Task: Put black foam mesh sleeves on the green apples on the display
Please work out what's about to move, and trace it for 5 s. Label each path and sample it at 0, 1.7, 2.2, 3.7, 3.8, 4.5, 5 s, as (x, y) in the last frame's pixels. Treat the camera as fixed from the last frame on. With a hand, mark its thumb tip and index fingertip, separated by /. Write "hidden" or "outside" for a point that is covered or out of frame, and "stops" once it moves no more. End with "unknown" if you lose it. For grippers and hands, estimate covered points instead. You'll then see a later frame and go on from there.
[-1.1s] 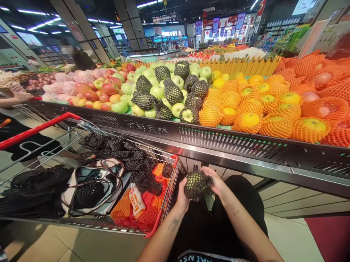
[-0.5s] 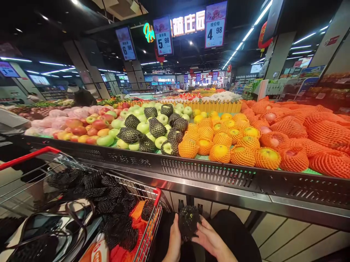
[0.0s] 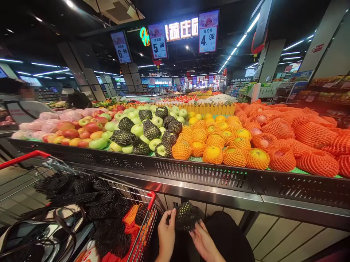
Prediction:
green apple: (185, 216) (181, 231) (181, 231) (189, 235) (189, 237) (192, 225) (188, 224)
black foam mesh sleeve: (187, 217) (180, 235) (182, 231) (190, 235) (190, 237) (191, 223) (189, 224)
left hand: (177, 210)/(177, 215) (175, 218)/(178, 220) (176, 214)/(181, 224) (184, 260)/(194, 219) outside/(194, 222) (187, 223)/(187, 214) (186, 236)/(186, 211)
right hand: (195, 223)/(196, 217) (189, 227)/(187, 220) (193, 228)/(186, 218) (199, 225)/(189, 228) (197, 231)/(188, 232) (192, 227)/(188, 222) (205, 216)/(188, 216)

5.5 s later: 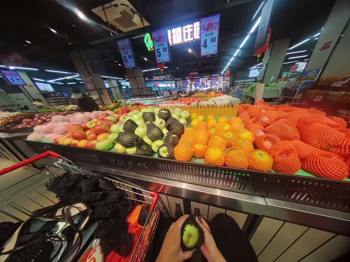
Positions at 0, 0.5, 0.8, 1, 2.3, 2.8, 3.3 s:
green apple: (190, 235) (189, 241) (196, 235) (199, 232) (106, 180) (107, 139) (107, 142)
black foam mesh sleeve: (191, 233) (190, 240) (196, 232) (198, 229) (108, 179) (108, 139) (108, 142)
left hand: (186, 248)/(187, 217) (185, 253)/(189, 222) (192, 244)/(195, 219) (190, 239)/(198, 220) (117, 183)/(96, 173) (115, 141)/(104, 135) (116, 146)/(103, 135)
right hand: (197, 219)/(197, 217) (196, 221)/(190, 216) (200, 218)/(190, 220) (203, 218)/(195, 217) unknown

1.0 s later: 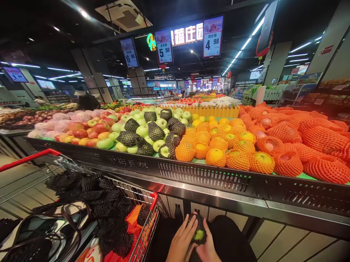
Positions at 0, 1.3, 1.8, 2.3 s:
green apple: (199, 234) (108, 179) (109, 138) (108, 141)
black foam mesh sleeve: (199, 230) (110, 179) (109, 138) (109, 141)
left hand: (190, 240)/(198, 221) (118, 182)/(98, 172) (116, 140)/(105, 133) (118, 145)/(104, 133)

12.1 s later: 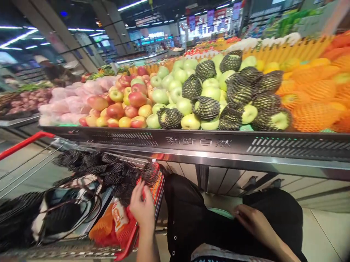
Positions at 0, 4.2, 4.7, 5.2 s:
green apple: hidden (227, 171) (222, 174) (216, 168)
left hand: (146, 185)/(146, 179) (232, 174)/(222, 159) (228, 185)/(220, 163) (222, 176)/(213, 159)

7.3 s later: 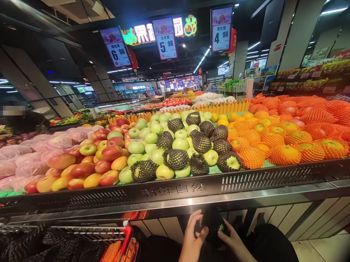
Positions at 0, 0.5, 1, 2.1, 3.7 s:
green apple: (214, 226) (221, 235) (214, 222) (209, 220) (213, 232)
black foam mesh sleeve: (212, 225) (218, 235) (212, 221) (207, 219) (211, 234)
left hand: (206, 226)/(205, 218) (210, 234)/(203, 236) (203, 219)/(199, 219) (198, 223)/(202, 203) (215, 251)/(209, 215)
right hand: (218, 231)/(214, 216) (224, 239)/(218, 220) (220, 236)/(215, 211) (217, 209)/(211, 207) (221, 218)/(211, 220)

